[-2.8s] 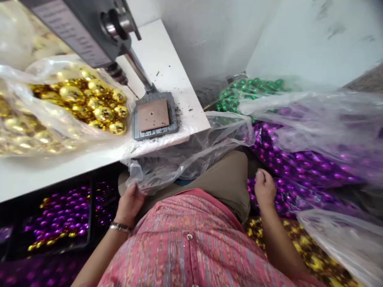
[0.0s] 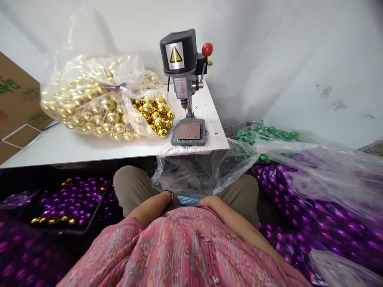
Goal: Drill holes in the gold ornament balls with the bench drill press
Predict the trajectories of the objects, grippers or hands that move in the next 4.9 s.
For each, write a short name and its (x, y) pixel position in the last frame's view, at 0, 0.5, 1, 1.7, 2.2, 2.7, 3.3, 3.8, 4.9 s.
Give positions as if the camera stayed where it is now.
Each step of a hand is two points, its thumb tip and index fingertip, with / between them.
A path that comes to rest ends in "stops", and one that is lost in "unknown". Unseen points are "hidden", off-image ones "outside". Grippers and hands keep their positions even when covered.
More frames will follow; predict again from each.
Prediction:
clear plastic bag: hidden (203, 176) (208, 175) (214, 174) (216, 177) (209, 176) (201, 175) (201, 175) (196, 167)
gold ornament ball: (163, 133) (163, 133) (162, 131) (162, 138) (166, 148) (169, 149) (183, 127) (188, 129) (190, 129)

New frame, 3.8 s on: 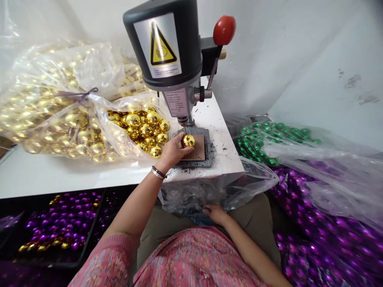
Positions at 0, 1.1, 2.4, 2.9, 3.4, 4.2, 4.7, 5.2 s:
clear plastic bag: (206, 191) (198, 200) stops
drill press lever with red knob: (224, 30) (224, 30) (224, 30) (224, 30) (224, 35) (213, 45) (219, 66) (225, 88)
right hand: (200, 210)/(202, 210) outside/(234, 11) (204, 39)/(217, 61) (205, 42)/(216, 63) outside/(226, 31) (223, 9)/(223, 42) unknown

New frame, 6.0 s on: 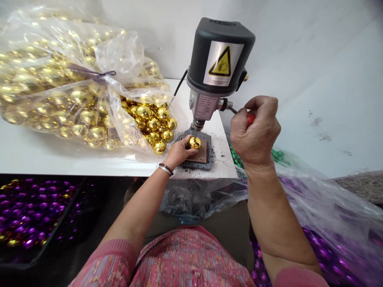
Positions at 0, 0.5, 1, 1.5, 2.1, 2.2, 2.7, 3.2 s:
drill press lever with red knob: (251, 120) (245, 127) (242, 130) (241, 132) (240, 134) (239, 134) (238, 136) (231, 143)
right hand: (242, 111)/(244, 108) (238, 120)/(240, 112) (236, 124)/(239, 115) (236, 127)/(236, 118) (234, 127)/(234, 120) (235, 128)/(234, 120) (232, 130)/(233, 124) (228, 136)/(228, 129)

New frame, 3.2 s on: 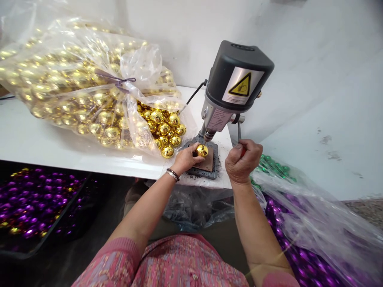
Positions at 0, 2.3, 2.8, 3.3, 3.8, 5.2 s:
gold ornament ball: (202, 151) (193, 204) stops
gold ornament ball: (168, 151) (168, 151) (169, 149) (183, 155) (194, 151) (201, 151)
drill press lever with red knob: (241, 155) (271, 88) (270, 88) (269, 88) (271, 85) (278, 94)
left hand: (203, 159)/(201, 145) (182, 190)/(181, 178) (171, 155)/(171, 144) (183, 154)/(183, 148) (197, 152)/(193, 144) (205, 157)/(201, 143)
right hand: (238, 147)/(238, 141) (286, 64)/(285, 76) unknown

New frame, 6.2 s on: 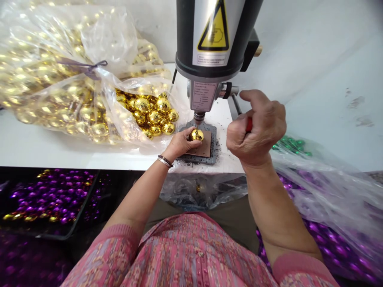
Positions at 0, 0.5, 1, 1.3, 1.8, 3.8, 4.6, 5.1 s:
gold ornament ball: (197, 136) (199, 137) (201, 137) (201, 137) (200, 135) (198, 190) stops
gold ornament ball: (169, 128) (169, 128) (169, 128) (169, 128) (169, 128) (170, 129) (188, 134) (197, 136)
drill press lever with red knob: (250, 124) (243, 130) (237, 134) (230, 135) (248, 119) (278, 30) hidden hidden
left hand: (201, 143)/(198, 129) (200, 143)/(197, 129) (201, 143)/(198, 130) (201, 143)/(198, 130) (201, 143)/(198, 131) (170, 134)/(170, 125) (193, 137)/(190, 132) (199, 142)/(196, 128)
right hand: (242, 117)/(237, 93) (242, 124)/(235, 106) (237, 130)/(229, 114) (230, 133)/(227, 120) (258, 107)/(248, 90) outside/(281, 14) unknown

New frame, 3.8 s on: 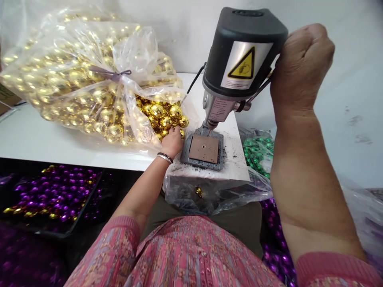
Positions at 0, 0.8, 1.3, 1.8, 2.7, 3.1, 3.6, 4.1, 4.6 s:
gold ornament ball: (180, 133) (198, 139) (205, 142) stops
drill press lever with red knob: (288, 60) hidden hidden (288, 85) (261, 133) (255, 138) (252, 142) (242, 145) (289, 88)
left hand: (180, 138)/(180, 130) (202, 142)/(200, 137) (207, 148)/(205, 134) stops

